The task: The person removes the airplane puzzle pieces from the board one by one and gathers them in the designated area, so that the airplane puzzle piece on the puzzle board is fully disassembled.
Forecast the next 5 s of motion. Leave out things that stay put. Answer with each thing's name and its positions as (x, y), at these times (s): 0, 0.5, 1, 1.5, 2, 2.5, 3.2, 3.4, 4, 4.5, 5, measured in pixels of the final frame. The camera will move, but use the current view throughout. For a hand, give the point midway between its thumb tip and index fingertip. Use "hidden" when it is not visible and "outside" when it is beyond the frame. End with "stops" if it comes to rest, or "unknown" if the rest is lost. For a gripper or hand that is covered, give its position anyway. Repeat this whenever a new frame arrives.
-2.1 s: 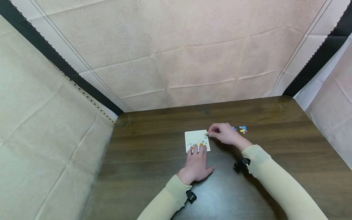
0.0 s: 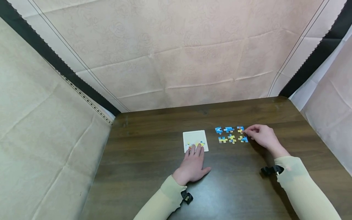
white and red corner puzzle piece: (188, 147) (188, 147) (188, 147) (188, 147) (189, 147) (189, 148) (189, 147) (189, 147) (196, 138) (212, 142) (225, 149)
left hand: (206, 158) (206, 160) (206, 160) (193, 161) (196, 164) stops
right hand: (243, 131) (212, 128) (194, 142) (193, 144) (188, 146) (189, 145) (187, 144) (187, 143) (195, 137) (213, 139) (223, 144)

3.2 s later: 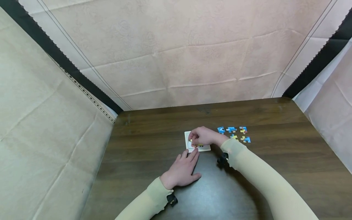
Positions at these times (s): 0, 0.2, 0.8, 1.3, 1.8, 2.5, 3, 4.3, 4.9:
white and red corner puzzle piece: (191, 147) (191, 146) (199, 138) (215, 142) (227, 149) (228, 147) (227, 150) stops
right hand: (189, 143) (189, 142) (197, 136) (215, 139) (225, 144) (227, 143) (226, 146) (225, 146) (200, 141)

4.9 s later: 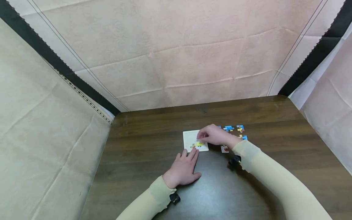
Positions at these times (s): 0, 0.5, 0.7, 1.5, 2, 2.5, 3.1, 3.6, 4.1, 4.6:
white and yellow edge puzzle piece: (195, 145) (195, 145) (195, 145) (195, 146) (194, 146) (194, 145) (194, 144) (194, 145) (195, 143) (221, 139)
right hand: (198, 141) (194, 145) (194, 145) (192, 146) (192, 146) (193, 146) (192, 144) (192, 144) (194, 141) (219, 137)

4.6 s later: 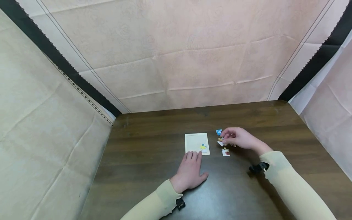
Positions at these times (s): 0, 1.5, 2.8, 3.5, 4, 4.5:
white and yellow edge puzzle piece: (222, 142) (236, 153) hidden hidden hidden (236, 154)
white and yellow corner puzzle piece: (203, 148) (203, 148) (204, 148) (204, 147) (204, 147) (214, 143)
right hand: (220, 140) (233, 149) (201, 148) (202, 149) (202, 149) (211, 144)

